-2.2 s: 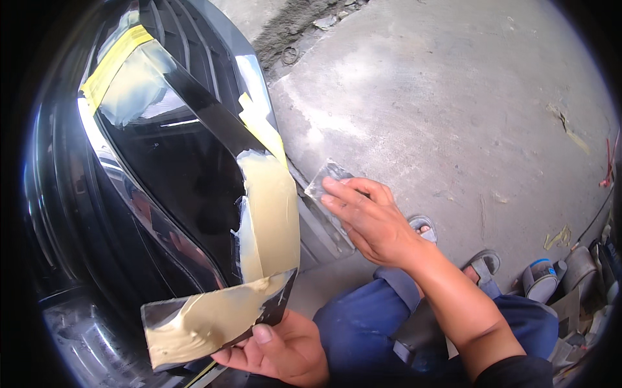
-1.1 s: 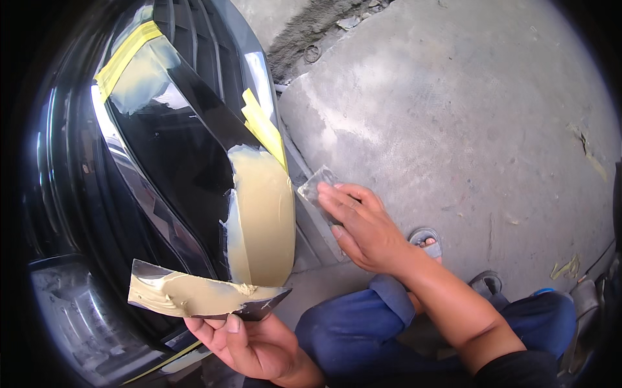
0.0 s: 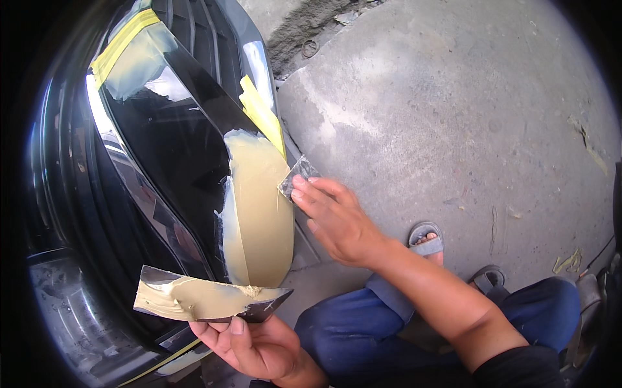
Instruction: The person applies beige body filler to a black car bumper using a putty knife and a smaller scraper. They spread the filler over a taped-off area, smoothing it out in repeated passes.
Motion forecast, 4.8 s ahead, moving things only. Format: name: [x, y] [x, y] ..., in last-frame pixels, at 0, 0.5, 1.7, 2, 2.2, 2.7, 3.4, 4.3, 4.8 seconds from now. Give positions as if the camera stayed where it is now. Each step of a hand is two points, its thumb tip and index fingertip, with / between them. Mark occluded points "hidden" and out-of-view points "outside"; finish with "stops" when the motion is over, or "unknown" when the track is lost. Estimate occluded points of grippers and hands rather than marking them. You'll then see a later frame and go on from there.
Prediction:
wide dark metal putty knife: [210, 299] [211, 298] [210, 287] [212, 287] [212, 288] [213, 289] [208, 294] [196, 290] [161, 328]
smaller gray metal scraper: [302, 182] [304, 182] [349, 189] [336, 187] [333, 187] [340, 155] [325, 192] [381, 150] [518, 195]
left hand: [233, 326]/[185, 296] [234, 324]/[186, 296] [234, 318]/[186, 281] [236, 317]/[186, 280] [236, 317]/[186, 281] [239, 321]/[187, 282] [230, 327]/[183, 288] [220, 325]/[177, 284] [182, 377]/[149, 312]
right hand: [319, 222]/[299, 192] [317, 221]/[299, 192] [365, 189]/[339, 164] [350, 185]/[325, 167] [347, 185]/[321, 170] [357, 159]/[328, 139] [336, 212]/[324, 174] [398, 173]/[385, 137] [516, 218]/[517, 156]

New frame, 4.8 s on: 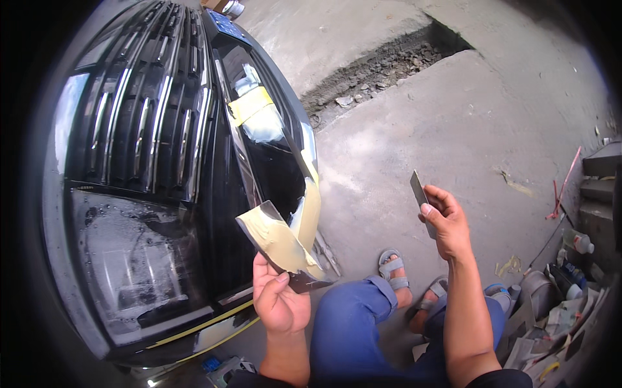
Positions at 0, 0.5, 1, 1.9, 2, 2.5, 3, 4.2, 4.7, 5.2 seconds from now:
wide dark metal putty knife: [282, 246] outside hidden hidden hidden hidden hidden hidden hidden hidden
smaller gray metal scraper: [423, 203] [520, 385] hidden hidden hidden hidden hidden hidden hidden hidden
left hand: [282, 279]/[269, 243] outside/[205, 375] unknown
right hand: [420, 209]/[424, 190] outside/[558, 331] unknown

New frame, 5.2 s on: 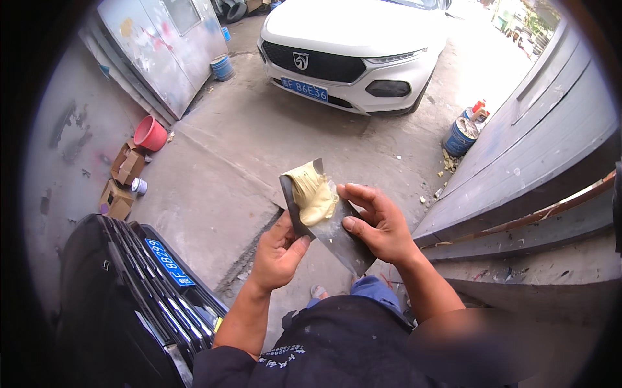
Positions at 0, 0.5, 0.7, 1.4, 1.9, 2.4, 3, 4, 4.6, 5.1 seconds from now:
wide dark metal putty knife: [305, 197] [330, 159] [329, 158] [324, 153] [313, 148] [322, 157] [313, 161] [323, 186] [328, 182] [335, 178]
smaller gray metal scraper: [341, 231] [366, 191] [365, 184] [356, 159] [337, 165] [348, 160] [364, 165] [381, 222] [380, 208] [384, 202]
left hand: [307, 240]/[303, 202] [342, 195]/[336, 161] [337, 191]/[331, 161] [312, 183]/[318, 154] [312, 172]/[311, 141] [313, 185]/[317, 153] [305, 185]/[307, 156] [315, 190]/[318, 185] [320, 190]/[323, 179] [328, 187]/[327, 176]
right hand: [345, 223]/[347, 188] [368, 172]/[359, 152] [366, 159]/[357, 145] [357, 150]/[355, 121] [341, 150]/[337, 137] [354, 153]/[354, 127] [373, 156]/[372, 133] [385, 217]/[388, 209] [384, 203]/[384, 194] [388, 196]/[390, 186]

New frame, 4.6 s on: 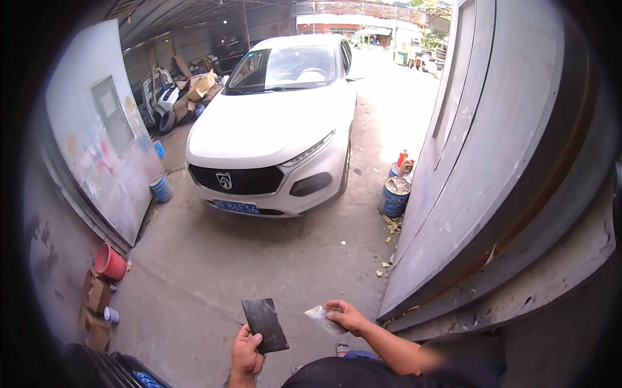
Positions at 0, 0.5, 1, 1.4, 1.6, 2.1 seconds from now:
wide dark metal putty knife: [264, 325] [269, 320] [280, 318] [280, 307] stops
smaller gray metal scraper: [327, 319] [327, 314] [324, 293] [310, 313] [311, 313] [337, 301]
left hand: [260, 333]/[259, 323] [265, 330]/[262, 319] [278, 320]/[274, 310] [286, 312]/[278, 301] [285, 313]/[275, 302] [280, 308]/[275, 297]
right hand: [327, 315]/[326, 304] [327, 310]/[327, 298] [331, 302]/[330, 280] [325, 323]/[312, 317] [326, 322]/[311, 318] [344, 295]/[346, 271]

